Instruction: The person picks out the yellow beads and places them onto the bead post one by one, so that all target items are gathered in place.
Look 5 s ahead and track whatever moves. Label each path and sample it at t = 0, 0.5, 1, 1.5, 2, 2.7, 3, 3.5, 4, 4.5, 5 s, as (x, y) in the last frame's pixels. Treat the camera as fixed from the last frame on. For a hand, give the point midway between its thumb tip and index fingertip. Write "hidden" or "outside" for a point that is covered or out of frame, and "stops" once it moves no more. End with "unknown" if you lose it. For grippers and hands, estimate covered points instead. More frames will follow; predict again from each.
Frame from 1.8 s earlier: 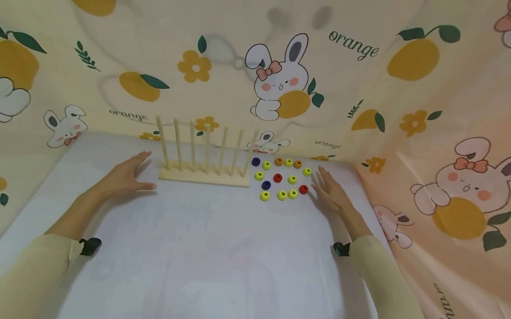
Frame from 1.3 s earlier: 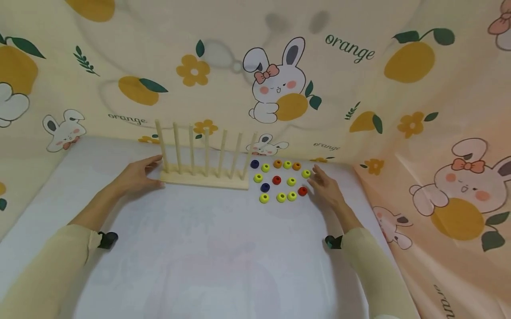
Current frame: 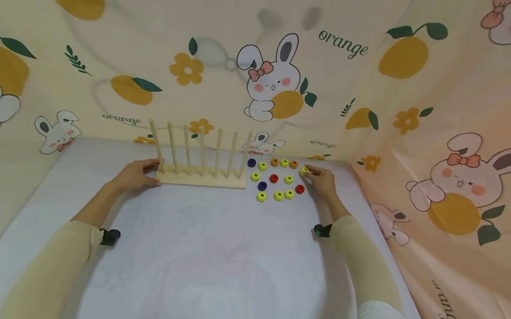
yellow bead: (304, 170) (304, 162) (301, 156) (297, 146) (288, 139) (265, 126) (251, 122) (232, 116) (210, 111) (189, 110) (170, 112)
right hand: (309, 169) (308, 162) (304, 155) (301, 146) (292, 140) (269, 126) (256, 123) (237, 118) (215, 113) (194, 112) (174, 114)

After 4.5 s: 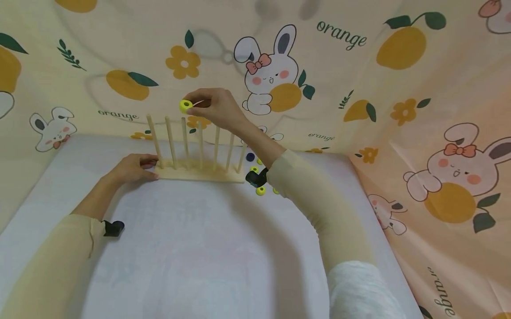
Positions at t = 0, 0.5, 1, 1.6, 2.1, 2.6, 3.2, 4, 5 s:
yellow bead: (186, 105) (167, 108) (152, 110) (148, 115) (162, 167) stops
right hand: (191, 107) (172, 109) (156, 111) (153, 115) (164, 110) (194, 107) (231, 112) (268, 126) (295, 155)

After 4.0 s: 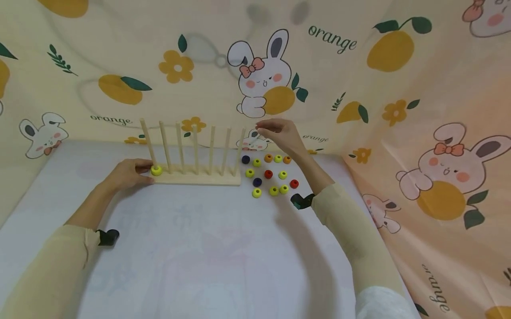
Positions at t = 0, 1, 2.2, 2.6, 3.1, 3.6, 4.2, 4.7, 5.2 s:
yellow bead: (283, 175) (283, 175) (283, 175) (283, 173) (285, 167) (285, 156) (275, 141) (259, 123) (234, 116)
right hand: (262, 128) (289, 157) (286, 174) (286, 171) (288, 165) (286, 155) (277, 140) (262, 124) (236, 116)

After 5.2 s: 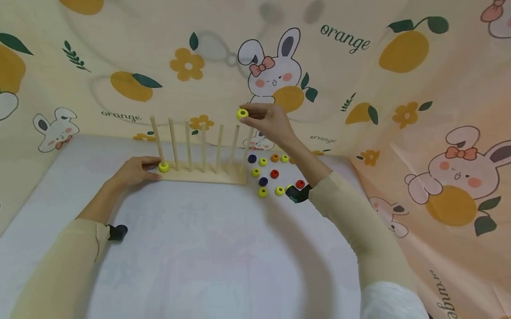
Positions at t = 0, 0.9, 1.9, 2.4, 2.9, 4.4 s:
yellow bead: (242, 114) (198, 106) (157, 108) (154, 114) (164, 162) (164, 162)
right hand: (245, 114) (201, 106) (161, 109) (156, 115) (159, 113) (245, 111)

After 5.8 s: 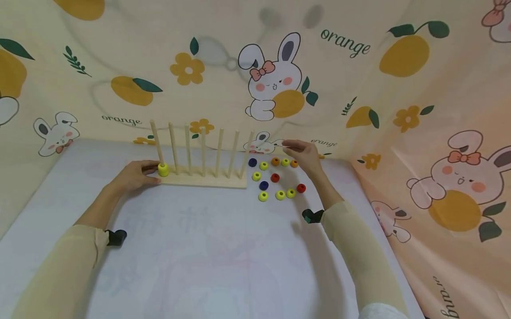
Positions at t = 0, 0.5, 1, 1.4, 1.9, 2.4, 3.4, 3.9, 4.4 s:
yellow bead: (285, 162) (285, 162) (285, 162) (285, 164) (282, 166) (281, 164) (281, 144) (271, 132) (259, 122)
right hand: (288, 146) (291, 154) (293, 159) (292, 162) (287, 165) (286, 163) (285, 144) (276, 132) (264, 122)

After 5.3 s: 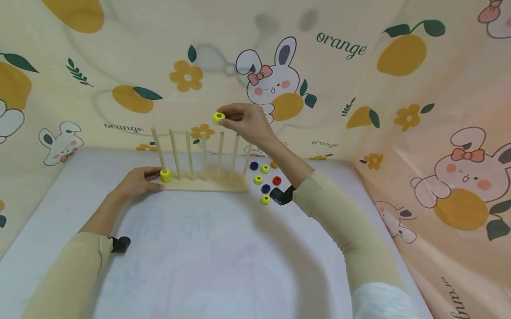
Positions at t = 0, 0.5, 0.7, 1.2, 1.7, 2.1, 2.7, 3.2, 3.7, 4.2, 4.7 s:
yellow bead: (219, 117) (196, 115) (187, 115) (168, 118) (154, 122) (151, 125) (164, 169) stops
right hand: (223, 118) (200, 115) (192, 115) (173, 118) (158, 122) (157, 126) (170, 119) (199, 119) (227, 124) (253, 130) (277, 147)

